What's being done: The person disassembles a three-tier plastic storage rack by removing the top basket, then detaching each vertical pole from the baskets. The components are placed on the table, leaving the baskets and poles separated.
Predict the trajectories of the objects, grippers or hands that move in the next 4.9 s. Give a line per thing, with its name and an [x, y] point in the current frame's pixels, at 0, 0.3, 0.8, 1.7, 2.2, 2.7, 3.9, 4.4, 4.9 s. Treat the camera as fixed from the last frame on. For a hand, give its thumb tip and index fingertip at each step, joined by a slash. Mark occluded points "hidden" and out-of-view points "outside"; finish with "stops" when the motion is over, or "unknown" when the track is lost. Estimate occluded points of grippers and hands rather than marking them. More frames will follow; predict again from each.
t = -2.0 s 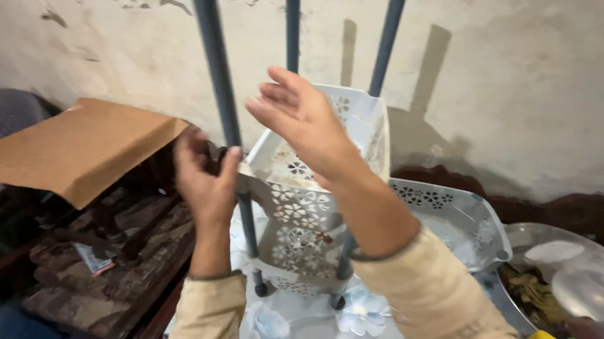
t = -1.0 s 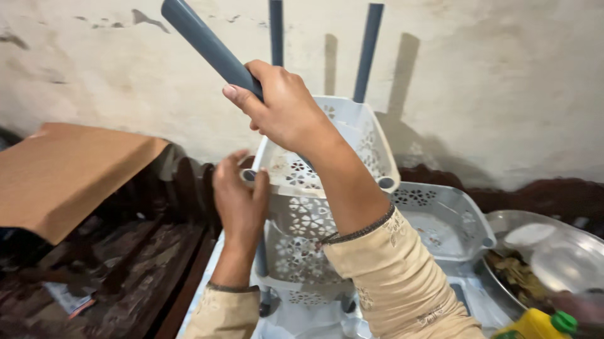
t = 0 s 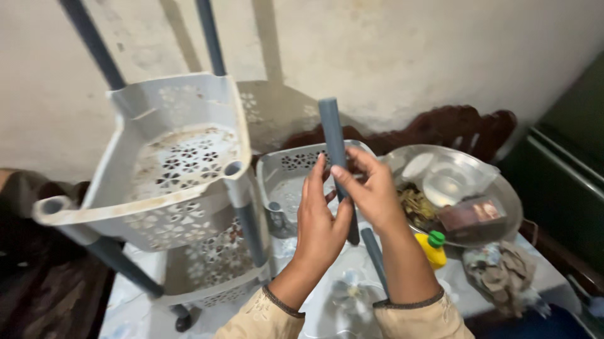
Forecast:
dark gray plastic pole: [338, 169] [368, 227] [360, 271] hidden hidden hidden hidden hidden hidden
dark gray plastic pole: [210, 36] [210, 36] [210, 36] [210, 36] [210, 36] [210, 36] [210, 36] [235, 47] [255, 76]
stained gray perforated basket: [165, 165] [165, 165] [165, 165] [165, 165] [169, 163] [155, 178] [135, 197] [133, 201] [153, 199]
wheeled rack base with poles: [208, 264] [208, 264] [208, 264] [208, 264] [194, 271] [225, 250] [197, 272] [194, 283] [199, 279]
left hand: [347, 197]/[320, 155] [363, 236]/[344, 203] [354, 265]/[336, 241] [380, 227]/[352, 180] [247, 177]/[209, 143] [180, 221]/[149, 218] outside outside outside
right hand: [336, 171]/[336, 153] [359, 222]/[369, 205] [349, 269]/[363, 257] [374, 206]/[335, 191] [288, 170]/[276, 147] [277, 179]/[266, 159] [203, 131]/[222, 85] [230, 124]/[237, 107] [241, 156]/[250, 136]

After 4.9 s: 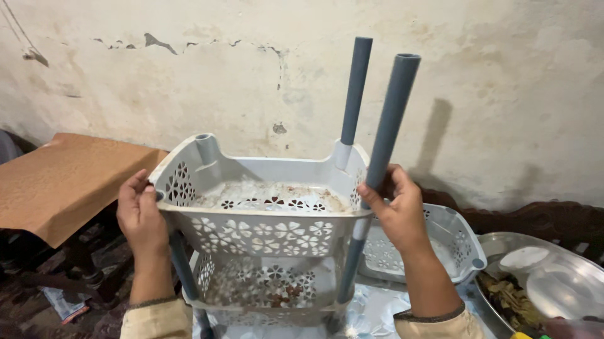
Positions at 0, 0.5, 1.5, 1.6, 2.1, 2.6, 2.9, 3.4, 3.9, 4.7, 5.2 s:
dark gray plastic pole: [389, 127] [379, 137] [376, 139] [386, 145] [433, 188] [456, 279] [449, 320] [442, 321] outside hidden hidden
dark gray plastic pole: [356, 90] [356, 90] [356, 90] [356, 90] [356, 90] [356, 90] [356, 90] [356, 90] [356, 90] [356, 90] [373, 132]
stained gray perforated basket: [264, 202] [258, 197] [259, 197] [261, 196] [263, 189] [303, 202] [303, 202] [303, 202] [303, 202] [260, 195] [271, 191]
wheeled rack base with poles: [264, 287] [247, 276] [246, 282] [246, 282] [246, 282] [246, 282] [246, 282] [246, 282] [246, 282] [247, 276] [277, 290]
left hand: [151, 187]/[144, 169] [360, 234]/[335, 214] [369, 221]/[346, 220] [370, 221]/[346, 221] [386, 227]/[359, 203] [453, 323]/[458, 290] outside/[427, 312] outside/[407, 323] [448, 330]/[450, 292] [326, 242]/[317, 228] [248, 206]/[234, 211]
right hand: [358, 186]/[368, 173] [370, 174]/[353, 169] [364, 164]/[358, 140] [374, 166]/[368, 143] [410, 214]/[415, 188] [433, 318]/[443, 299] outside/[433, 334] outside [425, 336]/[422, 320] [383, 176]/[387, 158] [337, 179]/[336, 153]

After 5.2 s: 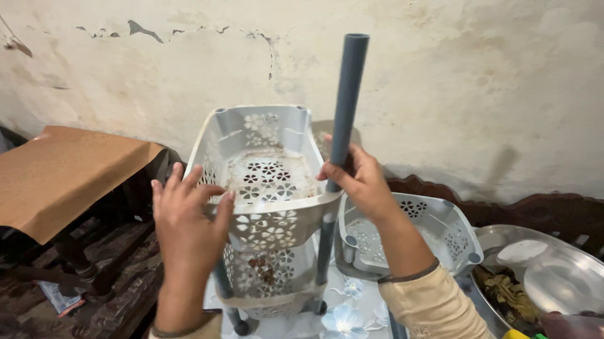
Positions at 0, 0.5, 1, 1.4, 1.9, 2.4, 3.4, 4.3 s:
dark gray plastic pole: [345, 113] [315, 119] [314, 122] [311, 119] [315, 118] [330, 109] [394, 282] [398, 328]
stained gray perforated basket: [264, 179] [257, 174] [257, 175] [258, 173] [258, 173] [252, 173] [266, 173] [266, 173]
wheeled rack base with poles: [269, 275] [227, 266] stops
left hand: [238, 192]/[225, 198] [315, 207]/[293, 201] [307, 214]/[292, 202] [300, 214]/[292, 202] [299, 214]/[293, 204] [306, 218]/[284, 215] [372, 315]/[375, 289] outside/[376, 337]
right hand: [326, 167]/[327, 141] [310, 164]/[298, 162] [305, 167]/[299, 164] [304, 167]/[301, 162] [304, 161]/[300, 163] [330, 122]/[314, 131] [382, 282]/[398, 262] outside/[403, 329]

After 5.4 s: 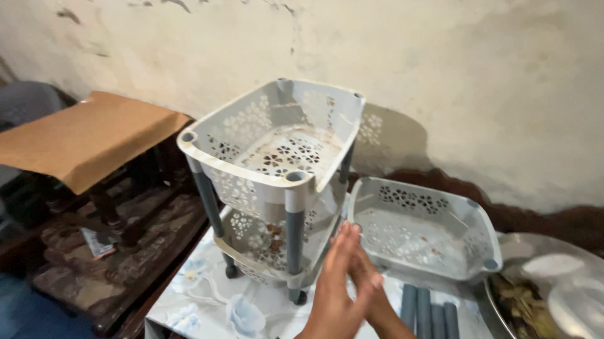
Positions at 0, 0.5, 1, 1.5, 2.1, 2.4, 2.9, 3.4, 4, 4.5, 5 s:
stained gray perforated basket: [278, 151] [271, 144] [271, 144] [268, 143] [267, 144] [265, 143] [264, 144] [253, 140] [251, 134] [254, 132] [254, 129]
wheeled rack base with poles: [269, 240] [255, 235] [269, 239] [261, 233] [260, 231] [259, 230] [258, 232] [259, 235] [256, 229] [268, 232] [277, 229]
left hand: [376, 277]/[354, 230] [295, 219]/[283, 212] [282, 209]/[263, 204] [283, 212]/[266, 203] [283, 212]/[266, 200] [283, 212]/[267, 204] [286, 214]/[268, 205] [213, 200]/[213, 206] [212, 167]/[208, 161] [255, 186]/[238, 168] [259, 185]/[241, 169]
right hand: [355, 256]/[344, 231] [290, 174]/[283, 161] [256, 183]/[259, 166] [254, 176]/[264, 163] [252, 177]/[263, 163] [252, 174]/[263, 161] [255, 169]/[262, 157] [275, 156]/[280, 143] [218, 162]/[230, 147] [219, 155]/[232, 151] [221, 156]/[232, 143]

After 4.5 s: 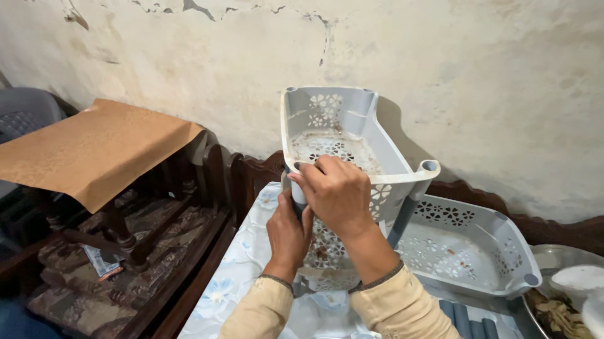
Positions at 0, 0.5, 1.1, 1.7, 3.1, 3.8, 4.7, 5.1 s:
stained gray perforated basket: [344, 155] [350, 153] [339, 156] [337, 150] [343, 153] [347, 158] [328, 165] [328, 165]
wheeled rack base with poles: [326, 254] [332, 250] [327, 248] [331, 245] [336, 250] [335, 252] [312, 244] [324, 260]
left hand: [310, 205]/[292, 187] [313, 204]/[292, 188] [289, 190]/[277, 180] [290, 178]/[276, 174] [294, 175]/[286, 184] [301, 183]/[298, 185] [352, 244]/[335, 224] [315, 206]/[306, 198]
right hand: [293, 177]/[306, 173] [299, 179]/[311, 165] [431, 185]/[426, 180] [401, 183]/[398, 183] [406, 182]/[411, 189] [417, 193]/[415, 193] [419, 182]/[445, 173] [350, 199]/[374, 171]

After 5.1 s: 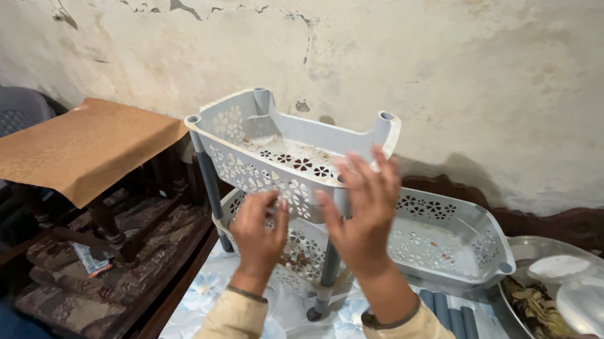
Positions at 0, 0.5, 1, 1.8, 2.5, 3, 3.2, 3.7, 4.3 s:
stained gray perforated basket: [293, 155] [297, 156] [290, 156] [294, 156] [293, 149] [303, 146] [312, 145] [311, 148] [304, 132]
wheeled rack base with poles: [293, 250] [291, 248] [288, 244] [291, 242] [295, 236] [286, 243] [292, 247] [296, 251] [310, 235]
left hand: [289, 198]/[281, 190] [286, 171]/[279, 156] [262, 168]/[266, 158] [276, 181]/[257, 181] [261, 210]/[262, 211] [311, 209]/[300, 195] [330, 193]/[312, 161] [361, 188]/[338, 171] [359, 154]/[330, 161]
right hand: [318, 190]/[339, 161] [320, 181]/[327, 175] [334, 172]/[337, 156] [362, 159]/[367, 163] [272, 228]/[280, 215] [312, 209]/[319, 204] [330, 208]/[333, 202] [334, 209]/[334, 206] [330, 220]/[332, 221]

